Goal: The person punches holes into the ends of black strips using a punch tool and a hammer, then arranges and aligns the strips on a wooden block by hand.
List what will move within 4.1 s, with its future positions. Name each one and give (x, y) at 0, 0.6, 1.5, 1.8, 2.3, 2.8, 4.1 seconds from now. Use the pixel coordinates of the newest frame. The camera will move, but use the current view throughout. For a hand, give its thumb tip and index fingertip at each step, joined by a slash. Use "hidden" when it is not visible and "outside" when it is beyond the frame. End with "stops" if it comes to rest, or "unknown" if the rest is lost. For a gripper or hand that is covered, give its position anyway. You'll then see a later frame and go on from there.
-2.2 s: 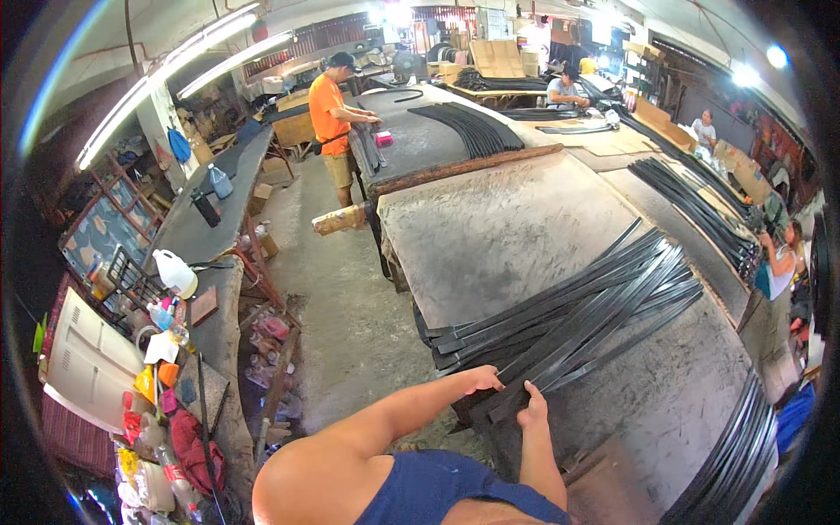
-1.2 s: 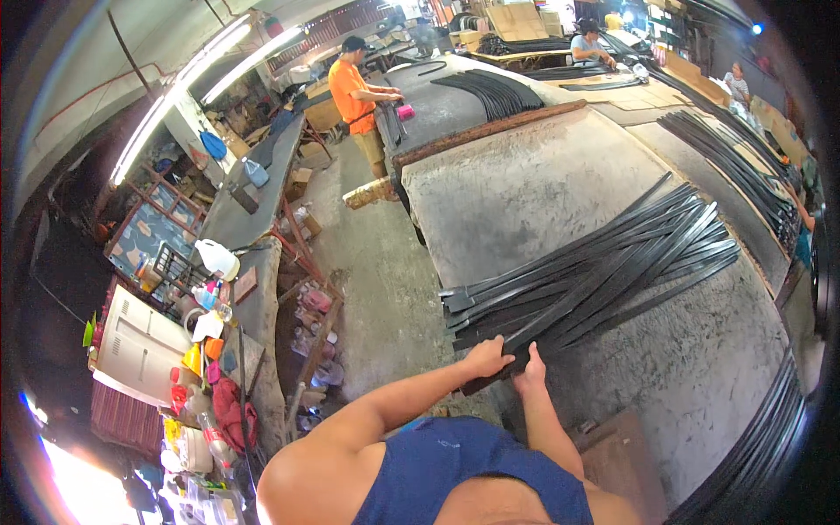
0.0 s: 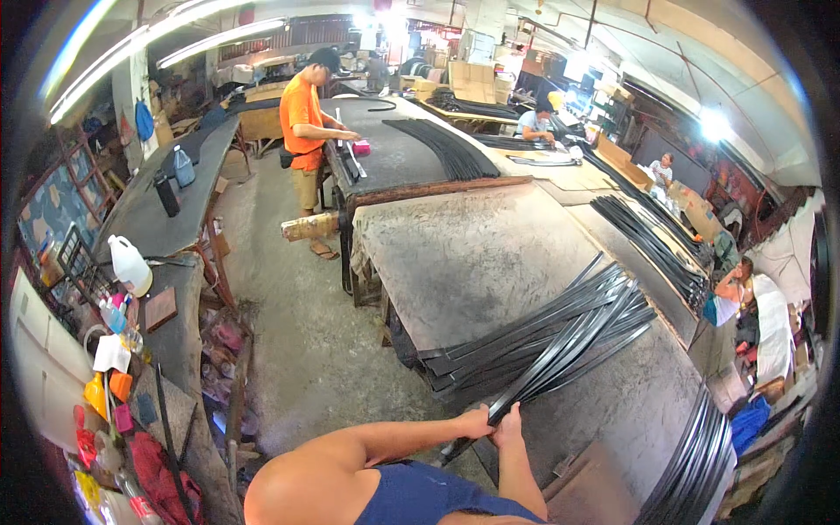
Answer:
bundle of long black strips: (558, 357) (550, 354) (559, 381) (556, 377) (550, 385) (551, 378) (490, 497)
left hand: (493, 431)/(486, 414) (508, 381)/(503, 383) (510, 448)/(502, 441) (502, 454)/(492, 444) (490, 463)/(477, 454) (467, 469)/(457, 453) outside
right hand: (517, 401)/(495, 400) (469, 464)/(492, 438) (463, 472)/(483, 468) (459, 473)/(480, 469) (451, 479)/(456, 483) (492, 453)/(476, 458) (661, 378)/(648, 366)

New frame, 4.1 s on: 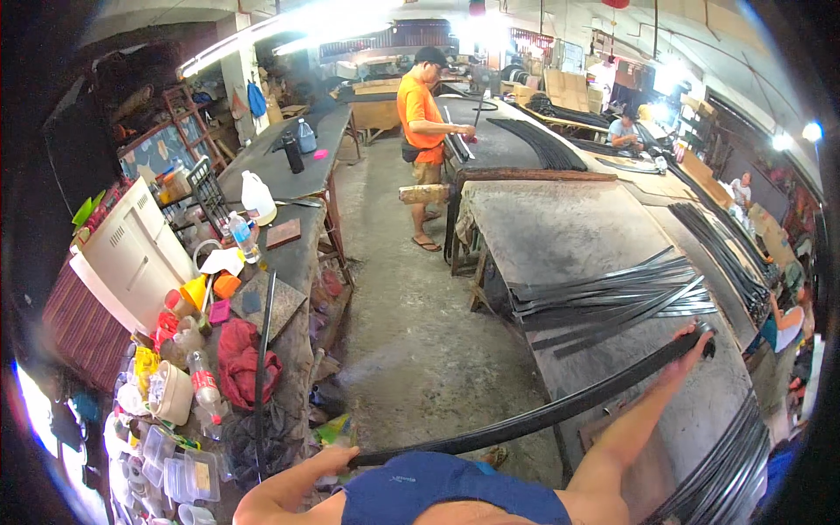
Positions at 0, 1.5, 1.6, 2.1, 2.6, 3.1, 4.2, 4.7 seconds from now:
bundle of long black strips: (545, 416) (688, 441) (682, 416) (676, 429) (660, 433) (640, 435) (625, 446) (627, 442)
left hand: (351, 469)/(353, 457) (464, 506)/(461, 495) (552, 493)/(546, 486) (617, 477)/(614, 476) (598, 473)/(593, 466) (558, 477)/(554, 479) (544, 480)/(541, 488) (552, 480)/(549, 483)
right hand: (707, 333)/(696, 321) (794, 337)/(799, 330) (791, 339)/(795, 344) (647, 477)/(637, 479) (625, 450)/(622, 446) (594, 460)/(594, 457) (586, 464)/(591, 461) (584, 464)/(588, 460)

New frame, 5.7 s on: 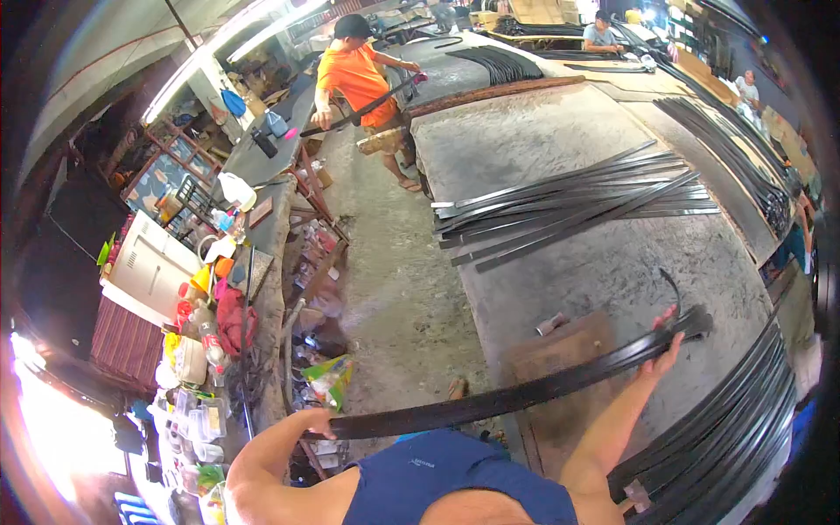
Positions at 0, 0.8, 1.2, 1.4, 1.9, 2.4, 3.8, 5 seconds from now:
bundle of long black strips: (525, 395) (697, 331) (661, 325) (661, 329) (654, 333) (651, 338) (643, 346) (623, 365)
left hand: (332, 443)/(332, 429) (368, 421)/(379, 411) (578, 398)/(580, 394) (590, 392)/(594, 389) (566, 380)/(567, 373) (568, 375)/(565, 360) (543, 422)/(570, 399) (533, 423)/(559, 405)
right hand: (680, 329)/(676, 311) (778, 251)/(768, 236) (710, 348)/(705, 349) (616, 396)/(610, 396) (600, 389)/(608, 390) (601, 397)/(609, 402) (586, 432)/(607, 433) (569, 435)/(600, 431)

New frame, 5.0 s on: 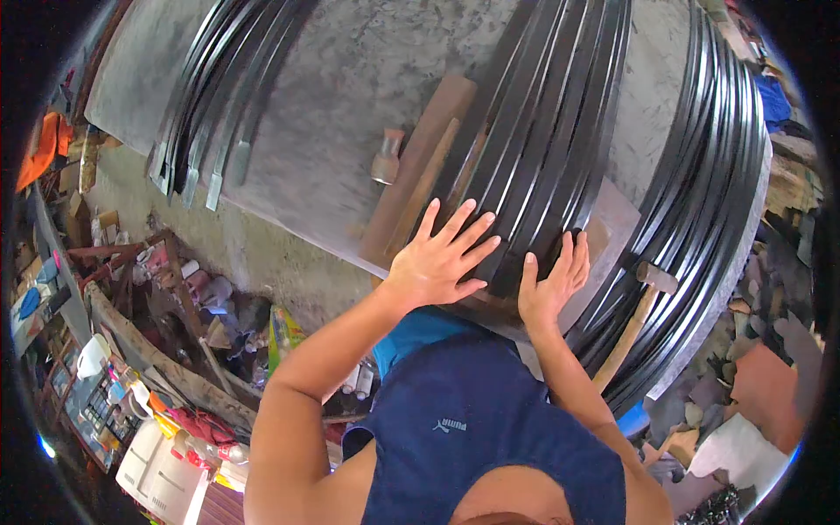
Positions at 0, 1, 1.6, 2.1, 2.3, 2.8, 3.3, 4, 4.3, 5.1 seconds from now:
bundle of long black strips: (545, 125) (548, 130) (548, 124) (559, 98) (562, 87) (575, 80) (591, 82) (583, 101) (587, 104) (576, 112)

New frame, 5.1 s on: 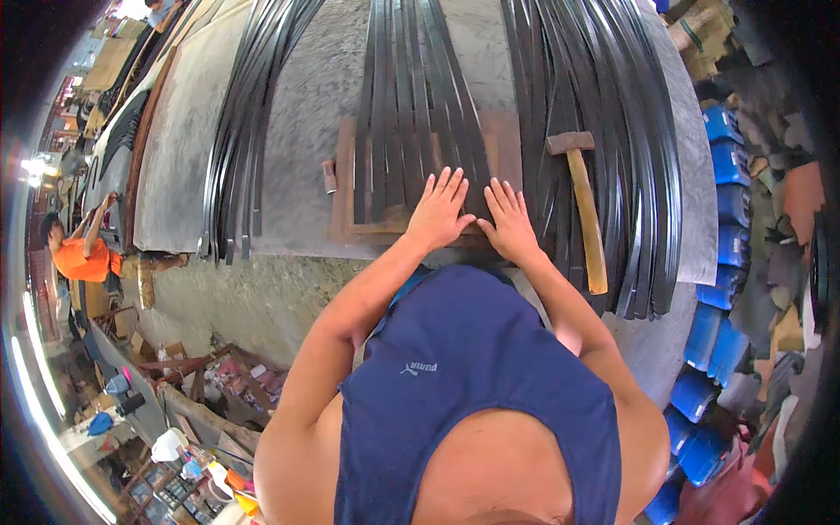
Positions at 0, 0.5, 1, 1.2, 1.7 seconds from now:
left hand: (472, 218)/(465, 181) (424, 215)/(405, 175) (430, 210)/(422, 185) (426, 217)/(412, 178) unknown
right hand: (481, 221)/(489, 189) (437, 236)/(437, 197) (441, 230)/(444, 196) (441, 230)/(438, 200) (444, 228)/(438, 204)

